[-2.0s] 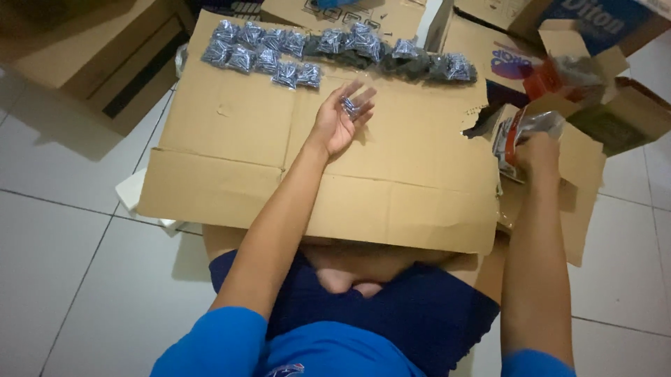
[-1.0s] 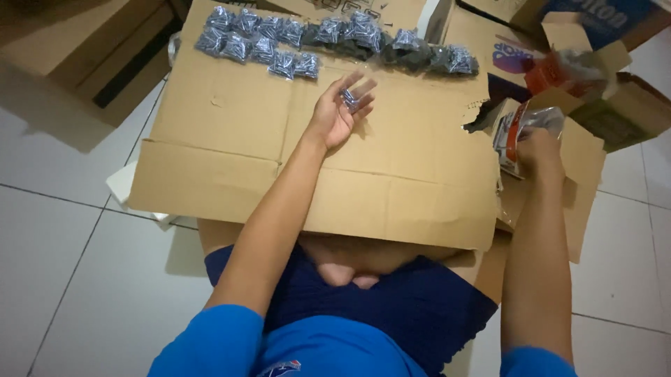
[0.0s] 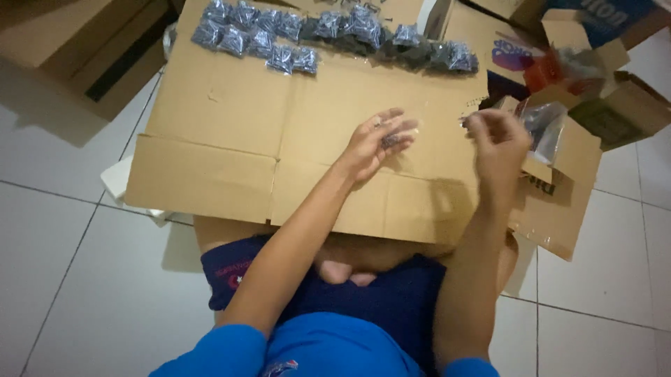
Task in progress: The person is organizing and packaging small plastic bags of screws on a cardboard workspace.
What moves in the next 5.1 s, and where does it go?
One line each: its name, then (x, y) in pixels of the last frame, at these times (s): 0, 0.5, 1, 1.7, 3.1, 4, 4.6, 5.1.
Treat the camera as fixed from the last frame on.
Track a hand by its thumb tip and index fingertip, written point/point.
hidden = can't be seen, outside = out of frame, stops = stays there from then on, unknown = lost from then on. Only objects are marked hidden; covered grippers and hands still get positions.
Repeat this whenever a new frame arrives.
small clear plastic bag of screws: (394, 136) (394, 136) (395, 131) (396, 145) (379, 122) (388, 128) (399, 130) (398, 153)
left hand: (396, 121)/(400, 110) (396, 117)/(405, 111) (393, 112)/(408, 115) (402, 122)/(418, 129) (376, 106)/(383, 100) (390, 114)/(394, 105) (396, 118)/(405, 115) (404, 133)/(414, 142)
right hand: (468, 117)/(474, 113) (428, 126)/(427, 122) (418, 115)/(410, 119) (421, 142)/(422, 132) (524, 147)/(527, 143) (418, 101)/(412, 106) (415, 139)/(415, 133) (404, 167)/(400, 166)

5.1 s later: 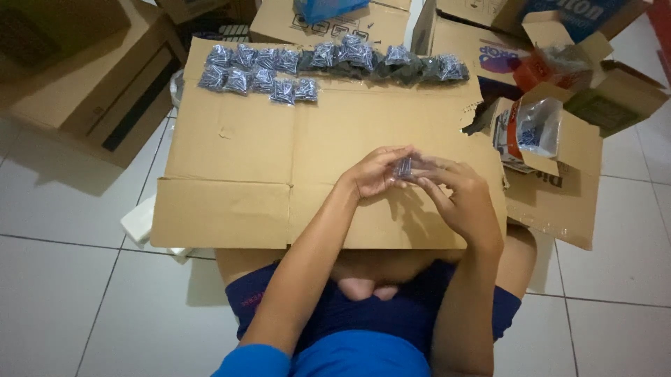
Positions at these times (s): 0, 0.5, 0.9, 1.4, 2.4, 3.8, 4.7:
small clear plastic bag of screws: (408, 167) (412, 165) (408, 167) (372, 132) (375, 135) stops
left hand: (410, 146)/(421, 153) (413, 136)/(432, 155) (408, 143)/(427, 153) (360, 115)/(375, 109) (365, 118)/(380, 113) stops
right hand: (418, 179)/(413, 178) (427, 179)/(423, 181) (425, 187)/(425, 183) (552, 129)/(537, 121) (522, 156)/(529, 149) (512, 158)/(529, 146) (521, 149)/(541, 130)

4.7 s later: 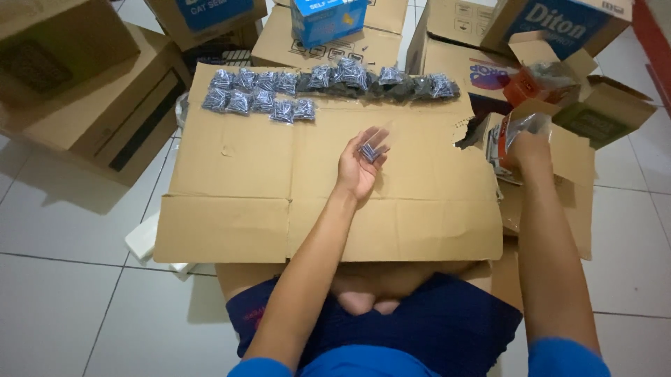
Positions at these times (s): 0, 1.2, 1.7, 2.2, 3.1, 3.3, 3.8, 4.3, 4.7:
small clear plastic bag of screws: (371, 150) (385, 153) (387, 156) (398, 156) (403, 161) (401, 160) (375, 141) (364, 136) (365, 136)
left hand: (362, 134)/(376, 128) (376, 137)/(394, 131) (385, 142)/(396, 136) (397, 150)/(403, 138) (400, 150)/(406, 140) (399, 149)/(403, 140) (369, 137)/(372, 127) (356, 132)/(357, 123) (358, 131)/(358, 122)
right hand: (510, 160)/(529, 141) (417, 135)/(425, 133) (400, 142)/(398, 146) (421, 143)/(421, 148) (423, 163)/(421, 159) (427, 161)/(425, 158) (526, 136)/(522, 123) (532, 141)/(531, 141) (521, 153)/(524, 153)

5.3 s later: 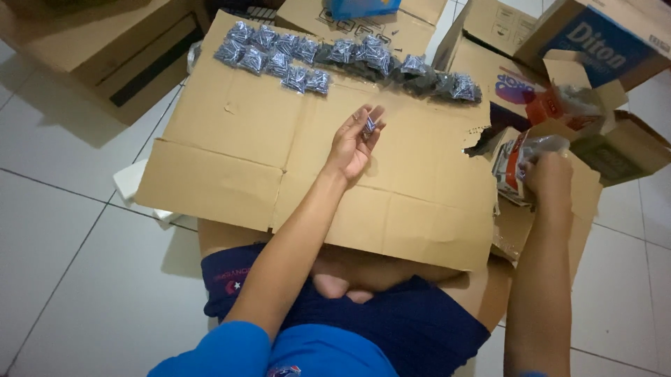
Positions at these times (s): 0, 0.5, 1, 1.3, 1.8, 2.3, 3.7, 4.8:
small clear plastic bag of screws: (370, 125) (374, 134) (375, 134) (386, 132) (398, 128) (401, 137) (400, 140) (378, 126)
left hand: (365, 113)/(369, 108) (373, 113)/(382, 109) (372, 114)/(383, 112) (380, 118)/(390, 113) (394, 135)/(398, 122) (402, 149)/(406, 130) (400, 139)/(408, 133) (372, 115)/(383, 110)
right hand: (524, 163)/(531, 172) (535, 144)/(542, 138) (422, 104)/(414, 109) (411, 114)/(409, 114) (420, 111)/(422, 115) (412, 130)/(405, 131) (411, 144)/(402, 134) (491, 130)/(483, 120)

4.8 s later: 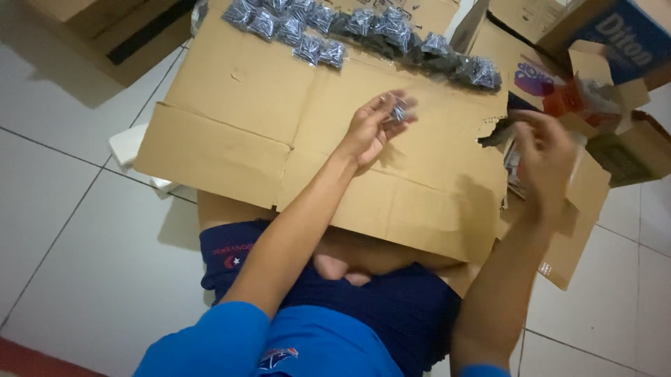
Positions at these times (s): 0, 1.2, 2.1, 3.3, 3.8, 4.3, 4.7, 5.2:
small clear plastic bag of screws: (397, 110) (382, 102) (409, 120) (412, 133) (392, 104) (367, 80) (370, 80) (375, 83)
left hand: (392, 98)/(403, 92) (377, 93)/(380, 82) (410, 116)/(413, 104) (414, 127)/(421, 114) (383, 101)/(392, 86) (357, 85)/(363, 72) (359, 86)/(367, 72) (362, 87)/(371, 74)
right hand: (519, 124)/(512, 112) (538, 159)/(536, 154) (464, 105)/(452, 109) (435, 129)/(427, 120) (545, 146)/(548, 134) (542, 169)/(554, 160) (541, 177)/(536, 174) (545, 166)/(541, 161)

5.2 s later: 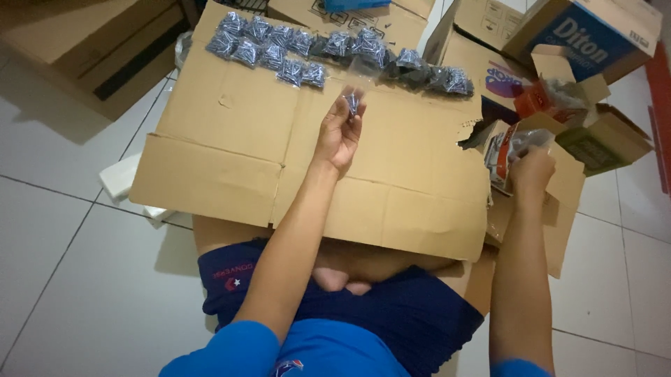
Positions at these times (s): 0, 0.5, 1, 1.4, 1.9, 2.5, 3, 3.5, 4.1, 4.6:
small clear plastic bag of screws: (354, 96) (382, 122) (386, 129) (389, 136) (387, 134) (388, 136) (390, 138) (386, 145) (340, 88) (321, 89)
left hand: (342, 100)/(349, 88) (378, 121)/(384, 107) (386, 124)/(391, 113) (389, 131)/(396, 121) (390, 133)/(396, 119) (387, 128)/(395, 120) (390, 134)/(397, 125) (392, 134)/(400, 127) (329, 81)/(336, 70) (313, 90)/(317, 77)
right hand: (521, 160)/(517, 156) (529, 143)/(524, 136) (429, 116)/(424, 110) (403, 136)/(396, 128) (402, 136)/(396, 125) (413, 132)/(403, 121) (405, 143)/(396, 135) (410, 145)/(399, 130) (529, 153)/(520, 144) (509, 174)/(518, 171)

